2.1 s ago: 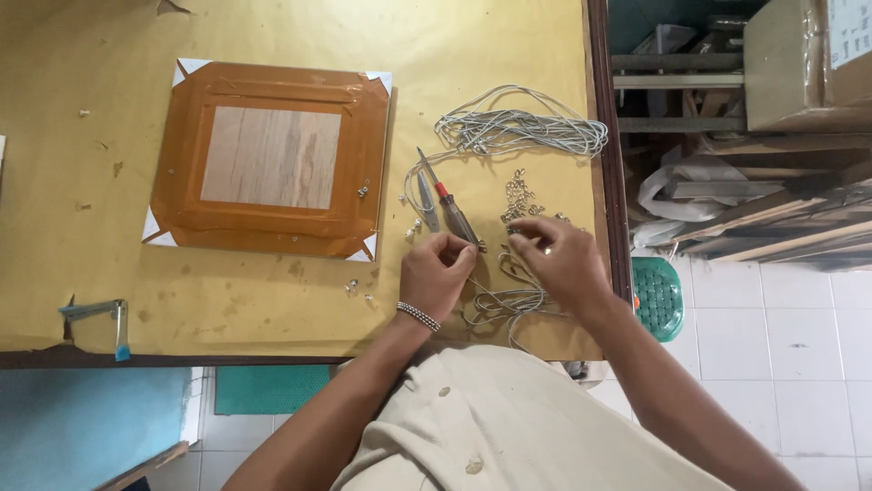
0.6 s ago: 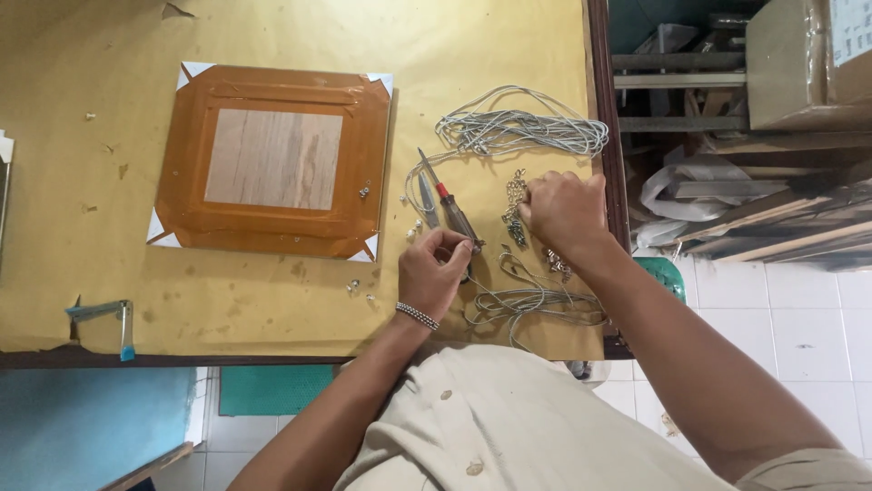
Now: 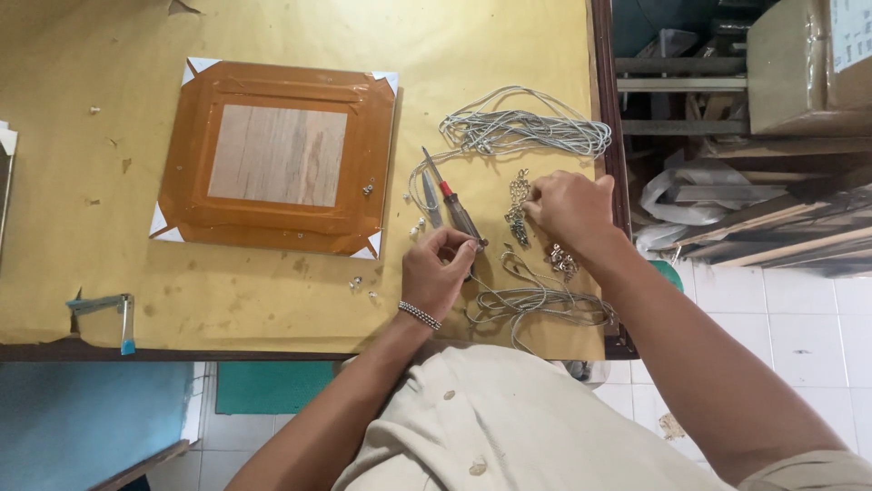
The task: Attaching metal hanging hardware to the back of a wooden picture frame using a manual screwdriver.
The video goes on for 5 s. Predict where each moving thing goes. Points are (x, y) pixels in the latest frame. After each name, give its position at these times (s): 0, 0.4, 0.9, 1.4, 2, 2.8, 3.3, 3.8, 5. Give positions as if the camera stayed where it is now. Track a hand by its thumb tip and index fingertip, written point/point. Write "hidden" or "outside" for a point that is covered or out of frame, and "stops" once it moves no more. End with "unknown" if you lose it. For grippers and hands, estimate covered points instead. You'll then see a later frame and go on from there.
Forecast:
small metal hanger ring: hidden hidden (523, 217) (494, 238) (493, 245) (493, 248) (538, 202) hidden hidden
left hand: (473, 249)/(476, 245) (473, 248)/(475, 243) (475, 245)/(477, 242) (479, 243)/(482, 240) (491, 248)/(494, 249) (490, 252)/(489, 255) (476, 241)/(476, 242) stops
right hand: (528, 203)/(533, 201) (531, 201)/(536, 202) (527, 204)/(538, 207) (502, 245)/(496, 257) (495, 245)/(494, 259) (496, 249)/(489, 259) (536, 209)/(540, 203) (530, 197)/(531, 194) (515, 199)/(510, 189)

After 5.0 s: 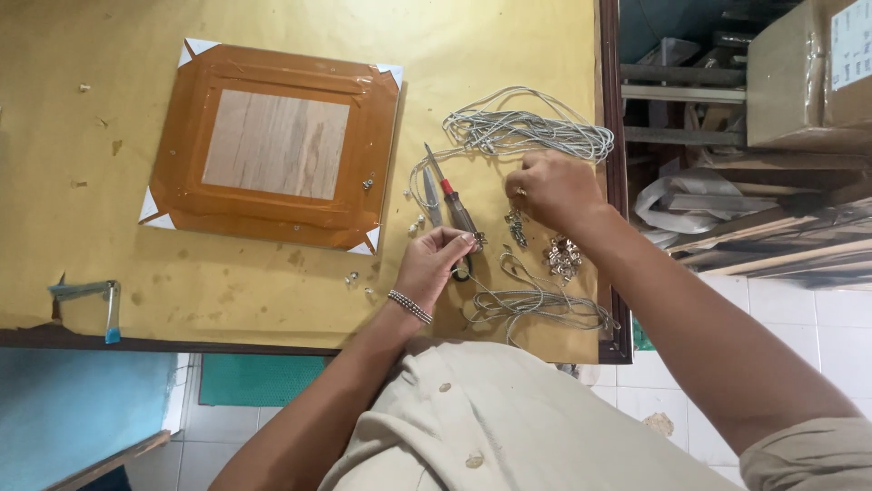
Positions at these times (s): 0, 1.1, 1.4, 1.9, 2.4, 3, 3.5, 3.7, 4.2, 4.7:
small folded metal hanger clip: (480, 239) (484, 235) (487, 238) (483, 238) (483, 239) (493, 244) stops
small metal hanger ring: (515, 192) (491, 232) (492, 236) (487, 237) (484, 238) (494, 244) stops
left hand: (473, 239)/(474, 239) (481, 237)/(481, 236) (483, 239)/(484, 238) (479, 240)/(481, 239) (480, 242)/(481, 242) (490, 246)/(491, 247) (493, 253)/(492, 254) (493, 251)/(494, 252) (492, 254)/(490, 247) (498, 248)/(492, 241)
right hand: (517, 200)/(513, 190) (498, 232)/(500, 242) (496, 238)/(502, 245) (493, 239)/(487, 228) (487, 246)/(485, 230) (499, 252)/(500, 239) (496, 257)/(497, 243) (501, 258)/(499, 245) (492, 257)/(488, 244) (495, 252)/(494, 249)

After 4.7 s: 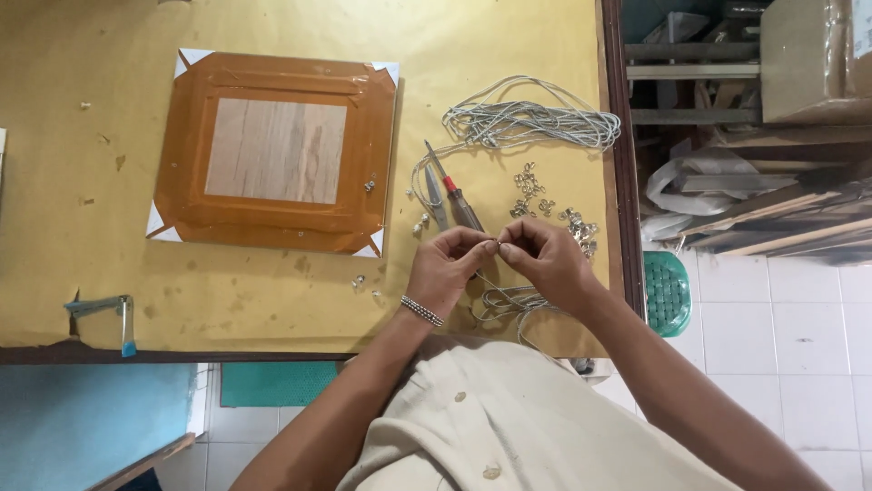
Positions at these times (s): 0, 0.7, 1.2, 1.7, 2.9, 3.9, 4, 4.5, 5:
small metal hanger ring: hidden hidden hidden (514, 244) (510, 246) (494, 245) (493, 246) (496, 242) (497, 239)
left hand: (502, 246)/(496, 238) (510, 257)/(500, 243) (501, 251)/(498, 246) (482, 255)/(480, 252) (487, 254)/(492, 245) stops
right hand: (499, 250)/(498, 247) (508, 250)/(508, 249) (510, 255)/(510, 251) (543, 233)/(545, 224) (521, 250)/(515, 246) (496, 248)/(505, 250) (494, 249)/(504, 251) (492, 245)/(498, 247) (501, 236)/(497, 247)

